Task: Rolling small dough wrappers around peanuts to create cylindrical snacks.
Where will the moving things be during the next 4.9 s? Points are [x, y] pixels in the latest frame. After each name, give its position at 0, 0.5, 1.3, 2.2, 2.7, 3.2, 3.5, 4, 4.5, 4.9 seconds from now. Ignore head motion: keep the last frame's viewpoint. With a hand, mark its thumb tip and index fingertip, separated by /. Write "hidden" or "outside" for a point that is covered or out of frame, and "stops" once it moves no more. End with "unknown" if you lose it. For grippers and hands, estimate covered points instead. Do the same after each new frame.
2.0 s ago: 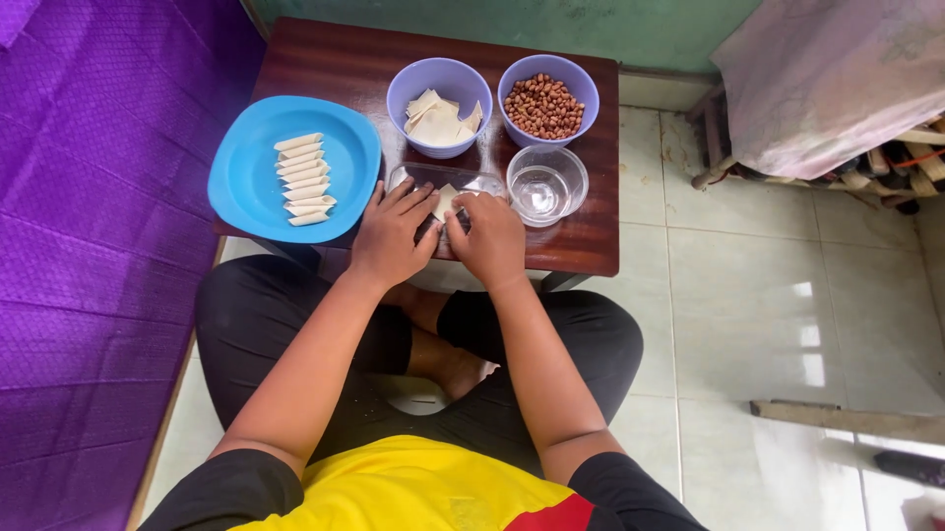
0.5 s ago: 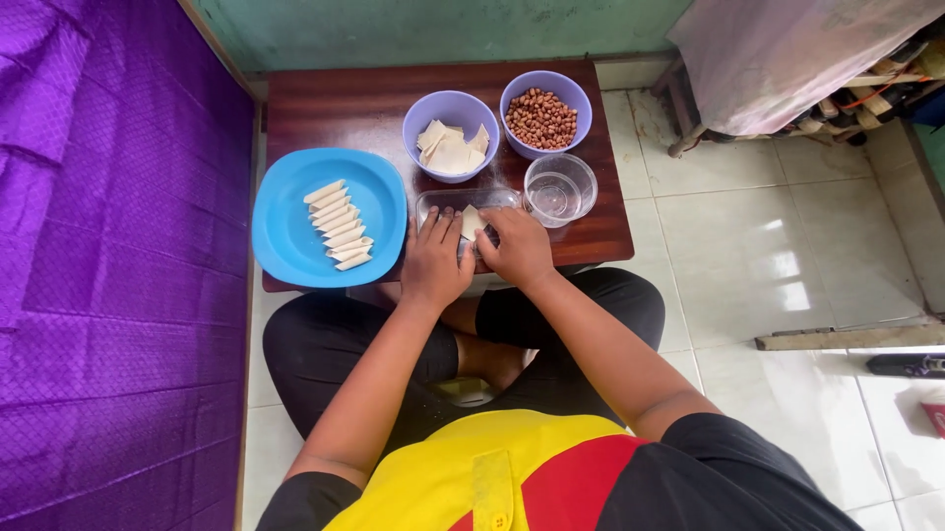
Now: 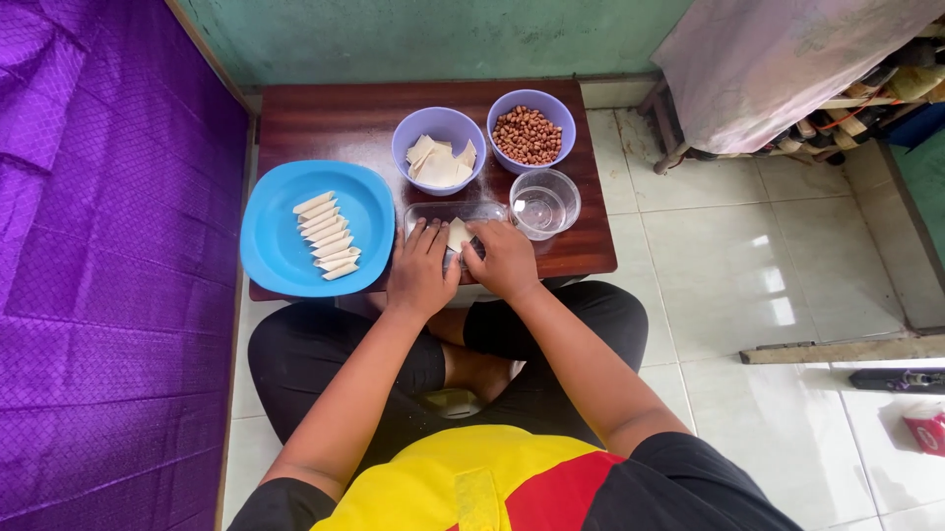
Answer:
left hand: [456, 257]/[447, 226] [455, 257]/[446, 227] [455, 253]/[445, 243] stops
right hand: [464, 245]/[469, 226] [460, 245]/[469, 233] [461, 241]/[464, 229] [457, 249]/[439, 224] [461, 241]/[451, 220] [461, 240]/[453, 221] [462, 243]/[453, 226] [453, 250]/[443, 230] [453, 254]/[440, 233] [462, 241]/[457, 232]

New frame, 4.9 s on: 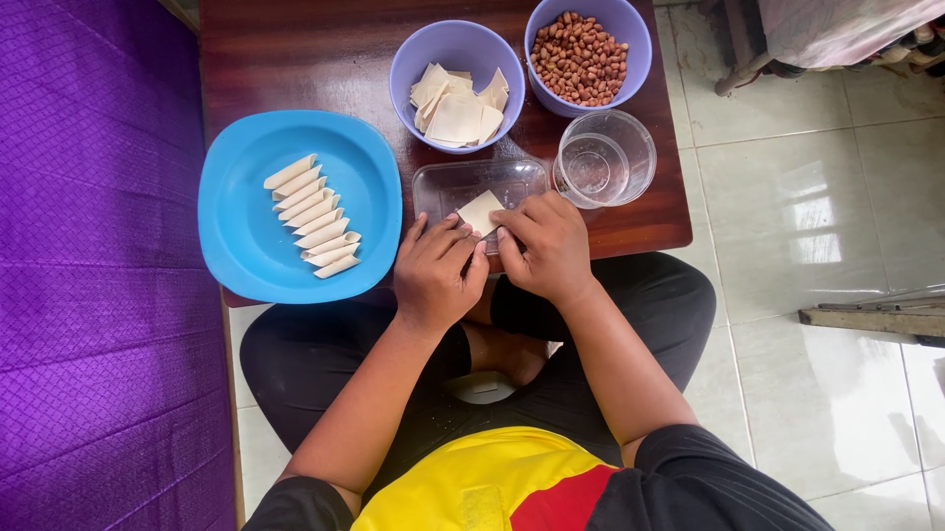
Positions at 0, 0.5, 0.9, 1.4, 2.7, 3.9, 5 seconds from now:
small square dough wrapper: [480, 212] [485, 212] [487, 212] [502, 207] hidden hidden [505, 233]
left hand: [482, 242]/[480, 235] [485, 241]/[482, 225] [480, 239]/[484, 216] [494, 237]/[501, 218] [578, 92]/[578, 88] [607, 96]/[604, 91] [548, 224]/[546, 218]
right hand: [501, 232]/[494, 219] [494, 235]/[499, 225] [498, 224]/[504, 219] [542, 257]/[539, 248] [628, 112]/[611, 84] [617, 101]/[617, 84] [581, 203]/[592, 213]

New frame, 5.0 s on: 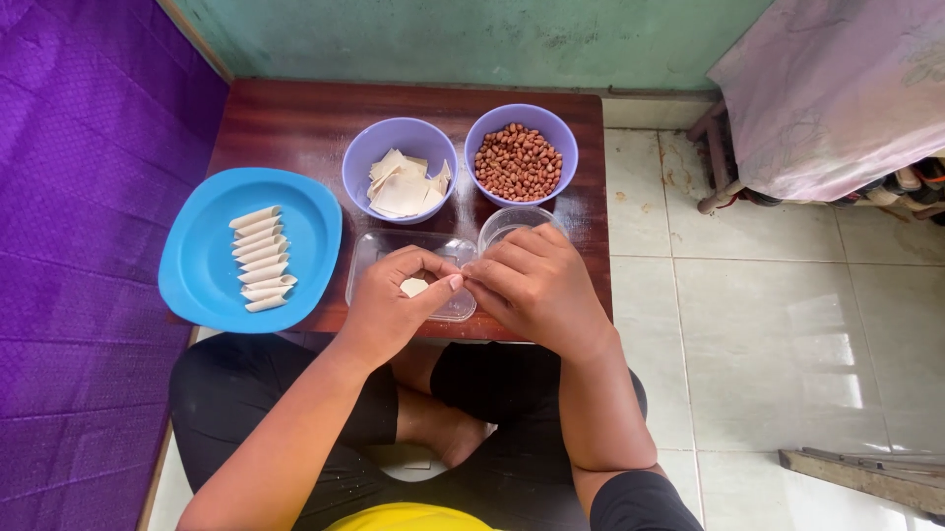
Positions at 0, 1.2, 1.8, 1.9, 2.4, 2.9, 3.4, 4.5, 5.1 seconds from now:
left hand: [456, 284]/[456, 278] [391, 313]/[395, 286] [406, 305]/[403, 280] [408, 304]/[404, 281] [414, 309]/[412, 286] [415, 303]/[412, 294] [408, 299]/[411, 294] [407, 302]/[410, 292] [409, 308]/[407, 293]
right hand: [469, 266]/[474, 276] [413, 293]/[424, 294] [430, 298]/[440, 296] stops

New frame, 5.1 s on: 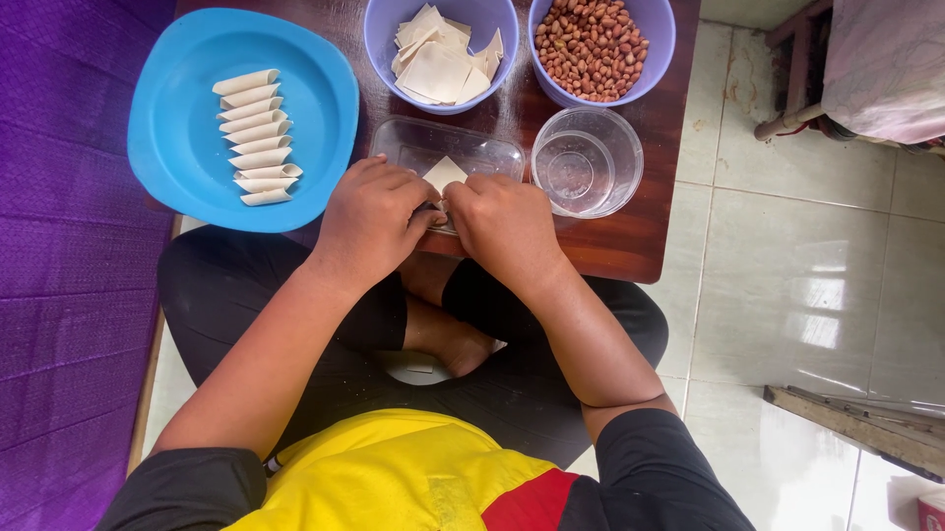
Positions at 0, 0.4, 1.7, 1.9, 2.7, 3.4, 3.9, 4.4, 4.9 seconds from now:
small square dough wrapper: [444, 177] [444, 176] [448, 173] [448, 172] [447, 173] [440, 191] [445, 198] [456, 200] [458, 204]
left hand: [428, 215]/[429, 198] [432, 205]/[428, 203] [432, 210]/[432, 193] [430, 210]/[434, 191] [435, 210]/[438, 190] [435, 199]/[423, 178] [434, 195]/[418, 178] [444, 202]/[432, 189] [451, 213]/[439, 202]
right hand: [457, 201]/[466, 207] [458, 201]/[465, 207] [456, 205]/[462, 202] [455, 204]/[462, 199] [451, 206]/[462, 195] [447, 201]/[459, 193] [452, 202]/[448, 189] [462, 203]/[463, 197] [468, 203]/[469, 198]

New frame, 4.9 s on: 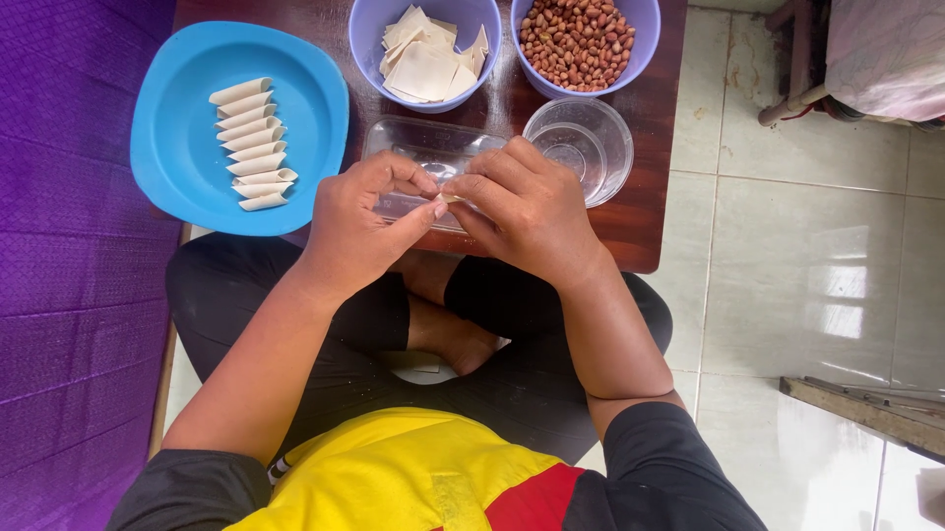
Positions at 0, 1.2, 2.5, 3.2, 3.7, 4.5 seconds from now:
left hand: [439, 208]/[425, 197] [448, 211]/[428, 181] [447, 206]/[443, 179] [455, 215]/[444, 170] [449, 207]/[443, 182] [449, 208]/[442, 186]

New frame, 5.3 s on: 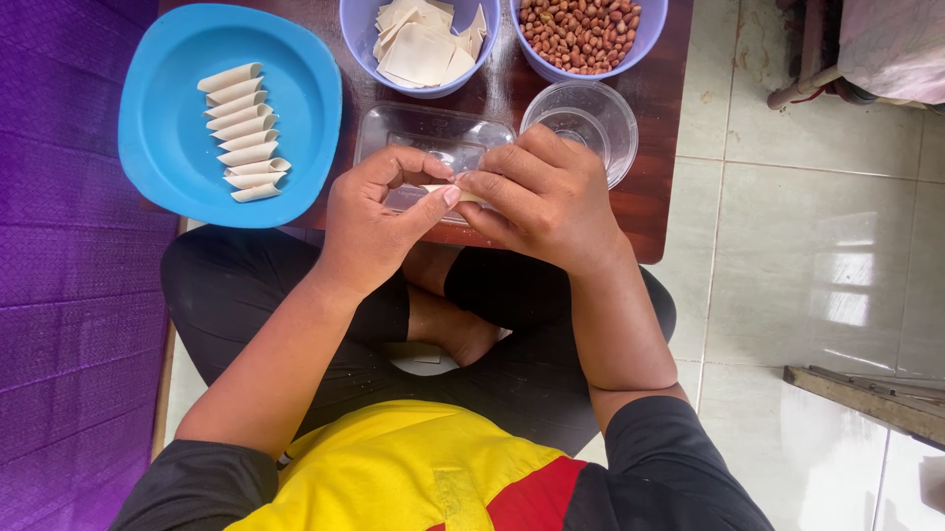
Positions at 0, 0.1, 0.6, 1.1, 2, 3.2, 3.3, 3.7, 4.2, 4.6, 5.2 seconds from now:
small square dough wrapper: [450, 192] [451, 190] [449, 191] [445, 189] [457, 176] [525, 144] [523, 141] [519, 140] stops
left hand: [451, 195]/[444, 178] [454, 197]/[445, 177] [456, 197]/[443, 177] [461, 198]/[449, 170] [453, 189]/[437, 162] [523, 146]/[520, 142] [519, 145]/[516, 140] [515, 140]/[512, 138] [512, 137]/[506, 133] stops
right hand: [463, 188]/[471, 182] [462, 189]/[471, 184] [462, 189]/[474, 182] [464, 189]/[472, 182] [525, 184]/[558, 130] [540, 159]/[566, 176] [545, 160]/[569, 180] [556, 159]/[573, 168] [578, 174]/[615, 126] [576, 171]/[630, 140] [572, 170]/[626, 109]

